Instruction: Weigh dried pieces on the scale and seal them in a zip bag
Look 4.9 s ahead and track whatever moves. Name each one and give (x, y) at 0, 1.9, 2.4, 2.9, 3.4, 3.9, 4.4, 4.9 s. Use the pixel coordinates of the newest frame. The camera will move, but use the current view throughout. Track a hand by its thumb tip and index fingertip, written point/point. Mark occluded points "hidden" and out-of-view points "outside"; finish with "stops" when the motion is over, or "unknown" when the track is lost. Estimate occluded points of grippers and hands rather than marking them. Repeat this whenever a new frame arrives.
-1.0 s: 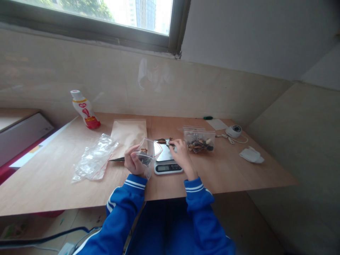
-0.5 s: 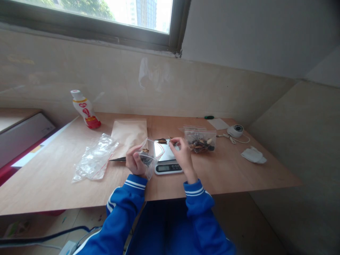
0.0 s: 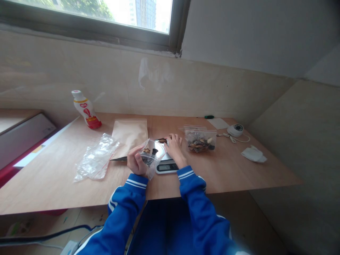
clear zip bag with red seal: (151, 157) hidden (156, 159) (165, 164) (165, 166) (170, 169) (173, 172) (171, 170)
bunch of dried brown pieces: (163, 141) hidden (154, 161) (166, 172) (168, 169) (173, 173) (174, 174) (172, 173)
right hand: (166, 143)/(164, 140) (172, 155)/(173, 147) (164, 161)/(166, 147) (178, 162)/(181, 151) (185, 154)/(181, 155) (192, 157)/(186, 155) (195, 163)/(191, 162) (190, 163)/(186, 161)

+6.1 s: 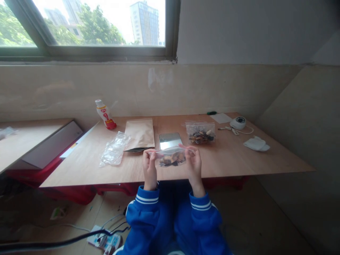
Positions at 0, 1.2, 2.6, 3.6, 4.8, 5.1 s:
clear zip bag with red seal: (171, 157) (170, 161) (173, 162) (171, 161) (169, 164) (169, 165)
bunch of dried brown pieces: (172, 159) (170, 163) (173, 165) (171, 163) (169, 168) (169, 168)
left hand: (153, 152)/(154, 153) (157, 152)/(156, 152) (163, 154)/(162, 154) (163, 156)/(164, 155) (166, 161)/(166, 156) (166, 160)/(166, 160)
right hand: (186, 151)/(186, 150) (184, 153)/(182, 153) (183, 154)/(182, 154) (180, 155)/(180, 153) (172, 160)/(172, 157) (171, 159)/(170, 159)

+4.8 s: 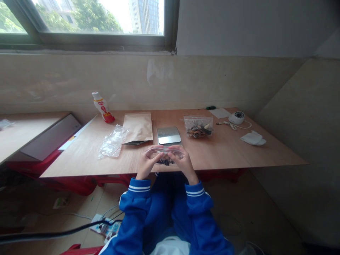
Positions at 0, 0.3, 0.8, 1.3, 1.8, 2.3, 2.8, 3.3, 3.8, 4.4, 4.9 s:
clear zip bag with red seal: (166, 156) (166, 157) (166, 156) (166, 156) (165, 155) (166, 155) (165, 155) (159, 149) (170, 153) (199, 137) (196, 134)
bunch of dried brown pieces: (166, 159) (167, 160) (166, 158) (166, 160) (165, 157) (166, 159) (165, 158) (157, 154) (171, 157) (200, 140) (196, 136)
left hand: (164, 153)/(163, 148) (164, 153)/(164, 152) (164, 150)/(164, 150) (166, 151)/(166, 151) (163, 150)/(163, 150) (165, 151)/(164, 152) (157, 150)/(160, 151) (136, 143)/(149, 149) (144, 144)/(163, 152) (136, 143)/(145, 144) (133, 142)/(135, 136)
right hand: (169, 152)/(169, 150) (168, 152)/(167, 151) (168, 151)/(168, 150) (167, 150)/(171, 149) (167, 149)/(170, 144) (166, 151)/(166, 152) (176, 147)/(168, 150) (188, 144)/(176, 144) (187, 144)/(181, 150) (208, 131)/(216, 129) (193, 139)/(202, 132)

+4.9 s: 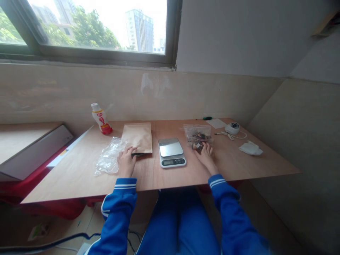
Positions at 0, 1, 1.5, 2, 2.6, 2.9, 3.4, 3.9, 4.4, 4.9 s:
brown kraft paper pouch: (137, 139) (145, 141) (144, 141) (144, 141) (144, 140) (145, 140) (145, 140) (145, 139) (145, 140) (143, 134)
left hand: (135, 155)/(137, 148) (143, 147)/(144, 143) (143, 147)/(142, 143) (142, 144)/(141, 141) (140, 139)/(138, 137) (140, 140)/(138, 138) (140, 141)/(138, 139) (143, 143)/(142, 141) (144, 146)/(144, 142) (141, 138)/(141, 135)
right hand: (196, 151)/(203, 143) (137, 148)/(135, 148) (137, 147)/(135, 147) (147, 151)/(140, 150) (166, 149)/(163, 147) (169, 143)/(164, 138) (171, 146)/(172, 135) (155, 154)/(147, 153) (151, 152)/(145, 150) (173, 149)/(170, 143)

